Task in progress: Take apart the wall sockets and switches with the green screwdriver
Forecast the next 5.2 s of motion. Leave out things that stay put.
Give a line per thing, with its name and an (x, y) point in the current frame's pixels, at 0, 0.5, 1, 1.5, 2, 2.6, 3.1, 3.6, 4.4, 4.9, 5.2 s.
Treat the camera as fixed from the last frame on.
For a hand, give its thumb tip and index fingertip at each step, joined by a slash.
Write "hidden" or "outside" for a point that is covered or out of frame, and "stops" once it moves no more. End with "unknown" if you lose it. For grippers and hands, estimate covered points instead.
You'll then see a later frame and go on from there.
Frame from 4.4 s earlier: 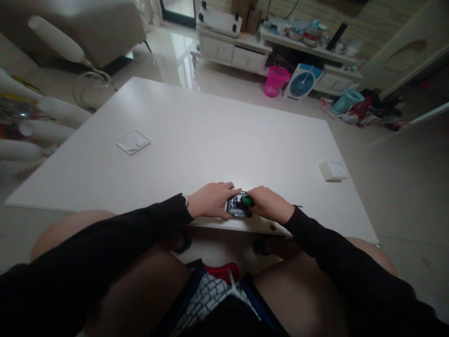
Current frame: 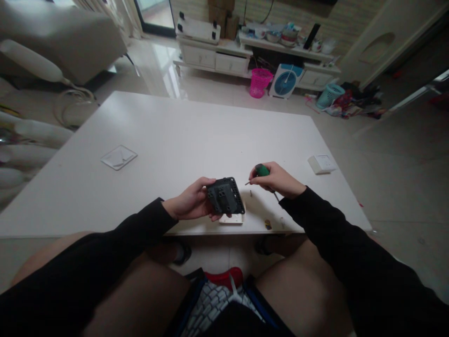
green screwdriver: (262, 171) (258, 187) (258, 184) (271, 178) (295, 186) (282, 191) (280, 193) (277, 195) (258, 191) (254, 192) (249, 192)
black switch module: (225, 196) (220, 178) (221, 178) (220, 177) (222, 194) (226, 200) (229, 201) (230, 204) stops
small metal screw: (248, 183) (251, 186) (255, 189) (257, 192) (257, 192) (257, 192) (257, 192) (257, 192) hidden hidden hidden
left hand: (217, 180)/(230, 198) (208, 167)/(229, 178) (209, 167)/(229, 178) (214, 172)/(224, 175) (225, 183)/(227, 192) (232, 197)/(227, 196) (233, 203)/(228, 200) (233, 208)/(232, 199) (221, 226)/(232, 189) stops
right hand: (250, 184)/(251, 183) (260, 194)/(258, 193) (260, 191)/(259, 191) (266, 185)/(268, 184) (286, 192)/(287, 192) (276, 197)/(280, 197) (273, 200)/(276, 199) (272, 201)/(275, 201) (261, 194)/(258, 195) (258, 197)/(254, 196) (254, 197)/(250, 196)

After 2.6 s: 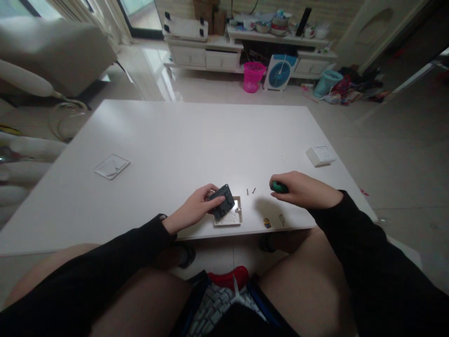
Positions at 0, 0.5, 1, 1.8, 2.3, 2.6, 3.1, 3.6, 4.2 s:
green screwdriver: (279, 187) (277, 190) (274, 192) (256, 189) (251, 190) (247, 191) (248, 194) (243, 213) (237, 221)
left hand: (226, 198)/(223, 197) (229, 204)/(224, 201) (229, 209)/(228, 200) (219, 228)/(228, 189) (218, 225)/(229, 189) stops
right hand: (273, 194)/(277, 194) (270, 197)/(274, 197) (269, 199)/(272, 198) (259, 191)/(256, 193) (256, 195)/(252, 194) (252, 195)/(248, 195) (254, 194)/(251, 196) (245, 218)/(242, 219) (240, 222)/(235, 224)

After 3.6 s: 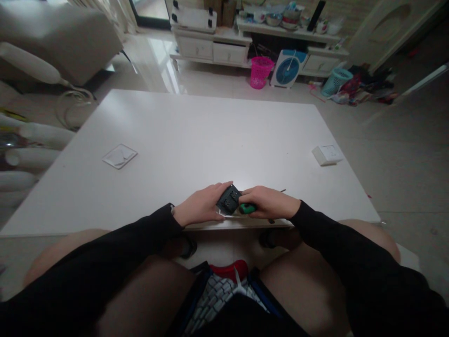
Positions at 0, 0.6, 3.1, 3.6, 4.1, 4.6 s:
green screwdriver: (248, 208) (241, 216) (257, 199) (303, 150) (329, 156) (303, 152)
black switch module: (229, 198) (230, 199) hidden (120, 129) stops
white open mounting box: (231, 210) (231, 209) hidden (129, 132) stops
white wall socket with box: (327, 154) (327, 154) (327, 154) (327, 154) (322, 156) (293, 149)
white socket cover frame: (331, 153) (331, 153) (331, 153) (327, 153) (324, 154) (294, 148)
right hand: (249, 213)/(246, 213) (244, 217)/(239, 219) (260, 201)/(257, 203) (299, 156)/(298, 154) (318, 159)/(332, 155) (289, 162)/(296, 148)

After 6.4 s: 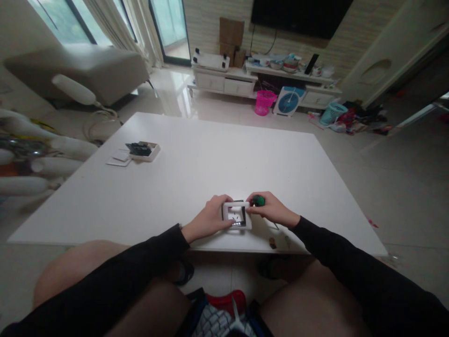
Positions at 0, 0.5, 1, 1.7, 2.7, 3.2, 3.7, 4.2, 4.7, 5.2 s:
green screwdriver: (258, 200) (272, 190) (276, 189) (279, 179) (270, 191) (269, 195) stops
white socket cover frame: (236, 214) (214, 183) (221, 189) stops
left hand: (233, 219)/(233, 206) (211, 188)/(213, 189) (217, 201)/(220, 205) (232, 228)/(238, 206) (235, 230)/(240, 216) stops
right hand: (245, 209)/(247, 207) (255, 191)/(257, 192) (260, 191)/(262, 191) (270, 183)/(274, 171) (258, 200)/(269, 187) (257, 201)/(264, 190) (261, 202)/(264, 183) (265, 199)/(265, 184) (264, 199)/(264, 186) (262, 200)/(268, 188)

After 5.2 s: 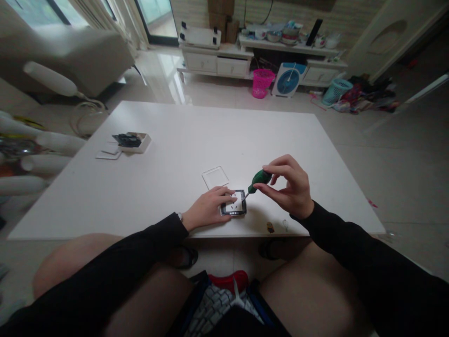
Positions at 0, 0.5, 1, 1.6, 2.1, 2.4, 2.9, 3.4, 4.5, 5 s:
right hand: (255, 185)/(260, 172) (256, 188)/(256, 172) (257, 187)/(257, 173) (263, 182)/(259, 166) (261, 184)/(260, 169) (264, 183)/(262, 167) (264, 182)/(261, 170) (260, 182)/(261, 170) stops

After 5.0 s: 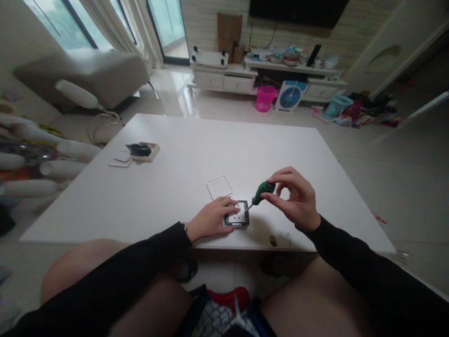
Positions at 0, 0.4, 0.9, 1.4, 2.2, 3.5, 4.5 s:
right hand: (264, 194)/(266, 182) (270, 191)/(265, 177) (268, 192)/(265, 178) (265, 193)/(267, 181) (266, 192)/(266, 178) (266, 191)/(265, 178) (270, 189)/(266, 173)

